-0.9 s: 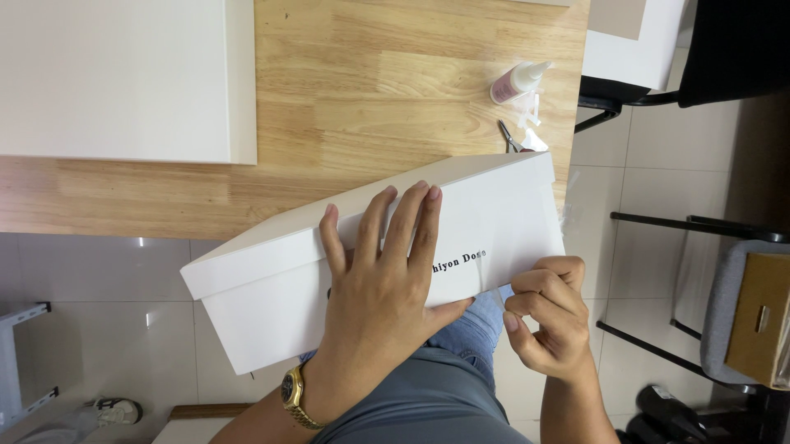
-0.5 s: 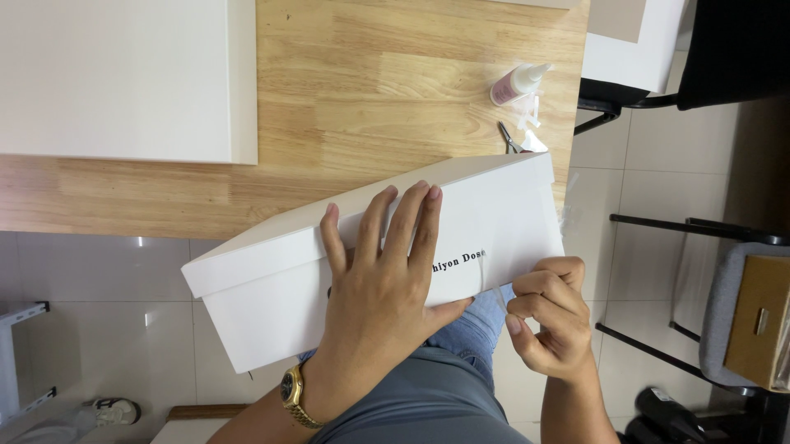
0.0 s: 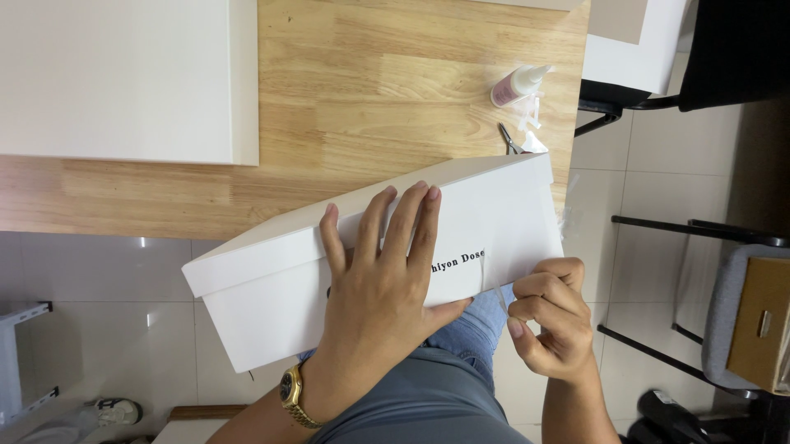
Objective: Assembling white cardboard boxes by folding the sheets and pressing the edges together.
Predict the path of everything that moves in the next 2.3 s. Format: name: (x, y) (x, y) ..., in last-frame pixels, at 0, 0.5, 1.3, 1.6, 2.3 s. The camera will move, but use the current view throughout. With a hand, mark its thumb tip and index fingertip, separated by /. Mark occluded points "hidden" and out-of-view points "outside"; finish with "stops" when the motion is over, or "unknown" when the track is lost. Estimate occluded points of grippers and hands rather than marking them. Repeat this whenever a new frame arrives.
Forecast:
white cardboard box with black lettering: (377, 255) (378, 256) (386, 259) (391, 249) (387, 249)
clear sticker transfer film: (497, 287) (500, 290) (591, 243) (568, 218) hidden
left hand: (463, 293)/(431, 191) (464, 292)/(432, 193) (460, 302)/(505, 242) (433, 322)/(471, 258) (409, 357)/(400, 270)
right hand: (513, 314)/(516, 323) (518, 317)/(522, 330) (598, 237)/(599, 236) (561, 236)/(559, 237) (563, 239)/(579, 229)

